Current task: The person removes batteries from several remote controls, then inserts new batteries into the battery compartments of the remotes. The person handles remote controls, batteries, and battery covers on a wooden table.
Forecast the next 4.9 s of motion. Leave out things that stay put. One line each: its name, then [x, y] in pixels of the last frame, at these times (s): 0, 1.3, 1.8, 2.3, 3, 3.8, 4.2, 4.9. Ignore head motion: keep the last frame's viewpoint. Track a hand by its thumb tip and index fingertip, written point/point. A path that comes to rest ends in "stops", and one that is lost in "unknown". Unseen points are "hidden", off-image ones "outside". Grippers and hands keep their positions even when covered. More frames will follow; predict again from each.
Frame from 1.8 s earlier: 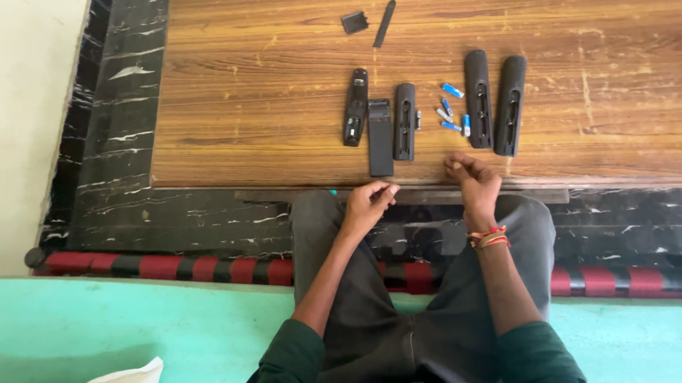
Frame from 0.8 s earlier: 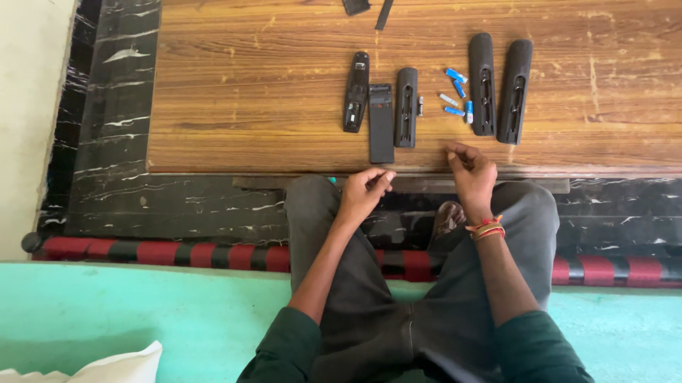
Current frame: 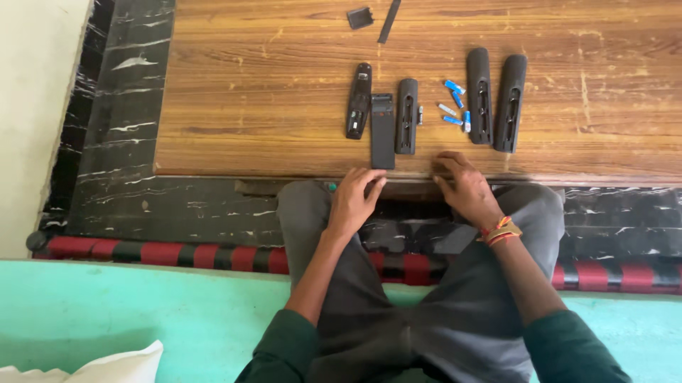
curved glossy black remote: [359, 101] [343, 110] [322, 113] [323, 110] [316, 121] stops
flat rectangular black remote: [383, 131] [381, 131] [362, 145] [360, 128] stops
small square black battery cover: [359, 18] [359, 18] [359, 18] [359, 18] [359, 18] [359, 18] [349, 25] [386, 100]
left hand: [385, 182]/[381, 169] [355, 138]/[339, 121] [321, 138]/[310, 119] [326, 138]/[314, 115] [370, 160]/[369, 134] [346, 100]/[340, 83] [350, 94]/[345, 76] [339, 102]/[336, 93]
right hand: [438, 180]/[438, 162] [369, 166]/[380, 138] [375, 172]/[368, 144] [384, 120]/[363, 101] [391, 146]/[408, 129] [395, 71]/[396, 55] [354, 46]/[353, 23] [401, 103]/[403, 86]

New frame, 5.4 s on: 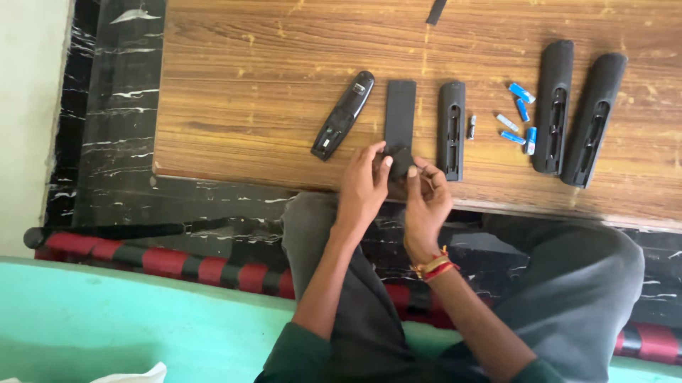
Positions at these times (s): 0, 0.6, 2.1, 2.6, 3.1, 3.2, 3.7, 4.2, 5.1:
long narrow black battery cover: [437, 11] [437, 11] [437, 11] [437, 11] [437, 11] [437, 11] outside [460, 55] [460, 133]
left hand: [389, 159]/[382, 144] [392, 175]/[389, 142] [392, 182]/[377, 123] [393, 195]/[381, 147] [418, 131]/[409, 102] [422, 99]/[415, 75] [436, 32]/[435, 8] [443, 94]/[434, 79] [455, 185]/[458, 142]
right hand: [414, 170]/[416, 163] [407, 172]/[412, 170] [405, 173]/[417, 132] [485, 178]/[491, 174] [493, 160]/[503, 165] [490, 161]/[498, 165] [492, 162]/[500, 168] [494, 158]/[499, 163] [461, 142]/[469, 129]

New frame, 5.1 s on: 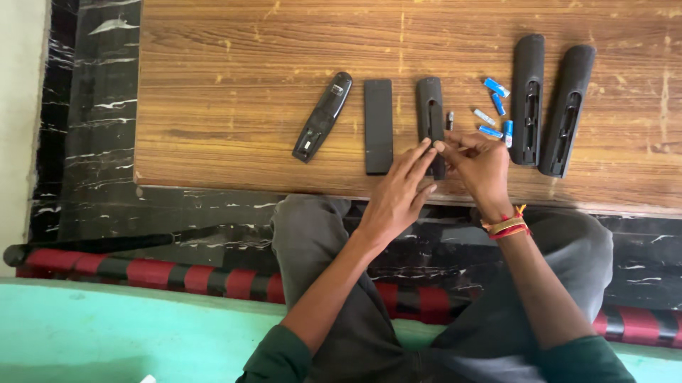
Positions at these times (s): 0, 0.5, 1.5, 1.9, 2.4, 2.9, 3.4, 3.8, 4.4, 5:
black and silver battery: [450, 120] [450, 120] [450, 120] [450, 120] [451, 124] [452, 128] [483, 146] stops
left hand: [434, 188]/[434, 146] [432, 189]/[436, 149] [430, 188]/[429, 146] [414, 205]/[411, 174] [358, 161]/[341, 134] [363, 164]/[353, 138] [366, 165]/[357, 140] [367, 164]/[358, 140] [329, 149]/[294, 120] [338, 150]/[307, 121]
right hand: [439, 144]/[446, 132] [438, 140]/[443, 128] [432, 134]/[442, 113] [463, 172]/[472, 173] [405, 159]/[431, 109] [408, 124]/[417, 106] [416, 173]/[431, 140] [458, 201]/[465, 199] [507, 166]/[535, 142] [513, 157]/[533, 141]

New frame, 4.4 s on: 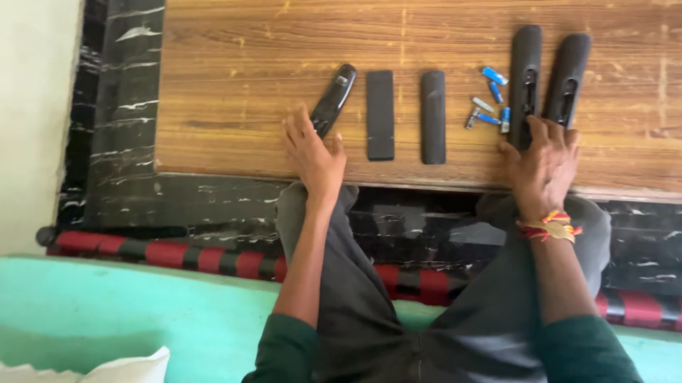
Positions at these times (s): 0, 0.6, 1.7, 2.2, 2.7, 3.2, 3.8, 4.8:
left hand: [333, 135]/[301, 106] [342, 138]/[313, 111] [343, 136]/[316, 112] [326, 129]/[322, 124] [372, 131]/[355, 117] [394, 148]/[375, 117] [375, 139]/[365, 121] [395, 146]/[373, 120]
right hand: [504, 148]/[529, 123] [508, 139]/[527, 123] [558, 140]/[581, 121] [563, 140]/[581, 122] [425, 156]/[453, 130] [449, 148]/[451, 128] [423, 157]/[439, 120] [428, 156]/[440, 121]

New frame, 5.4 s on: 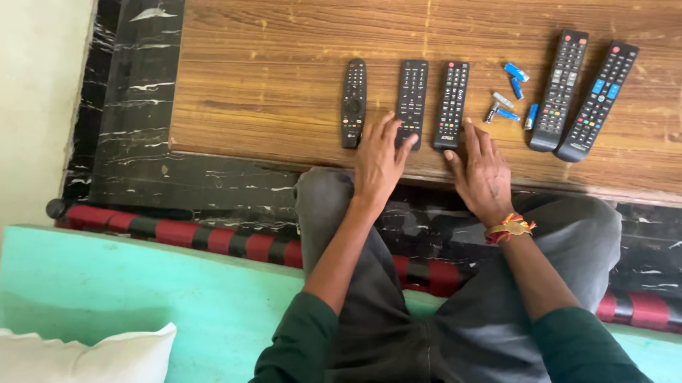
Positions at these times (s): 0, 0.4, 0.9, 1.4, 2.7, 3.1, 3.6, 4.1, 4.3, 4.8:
curved glossy black remote: [353, 103] [353, 102] [377, 105] stops
medium rounded black remote: [451, 105] [451, 105] [451, 105] [453, 105] [448, 120] [451, 118] [451, 118] [453, 115] stops
left hand: [414, 135]/[393, 121] [369, 129]/[348, 106] [368, 129]/[360, 117] [392, 132]/[370, 112] [425, 151]/[405, 123] [412, 139]/[396, 120] [411, 144]/[399, 130] [427, 160]/[400, 125] [423, 159]/[401, 120] [416, 151]/[383, 119]
right hand: [448, 153]/[469, 118] [445, 155]/[469, 120] [444, 155]/[467, 118] [436, 148]/[460, 127] [431, 167]/[457, 130] [431, 166]/[461, 128] [432, 166]/[462, 127] [438, 162]/[466, 126] [440, 162]/[460, 127] [443, 164]/[469, 130]

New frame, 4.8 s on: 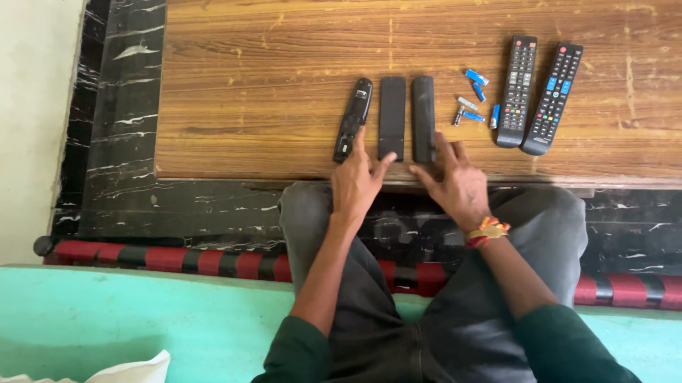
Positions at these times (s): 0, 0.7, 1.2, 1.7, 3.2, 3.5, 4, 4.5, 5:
long black remote with grey buttons: [517, 91] [517, 91] [517, 91] [517, 91] [529, 94] stops
long black remote with blue buttons: [552, 99] [553, 102] [559, 99] [569, 89] [577, 96] stops
left hand: [391, 158]/[358, 130] [361, 149]/[347, 120] [362, 147]/[346, 119] [363, 149]/[346, 120] [366, 148]/[349, 120] stops
right hand: [417, 168]/[437, 134] [489, 147]/[524, 118] [543, 131]/[554, 123] [574, 126]/[586, 115] [544, 124]/[547, 114] [513, 140]/[536, 109] [407, 183]/[422, 137] [430, 171]/[420, 139] [427, 172]/[419, 139]

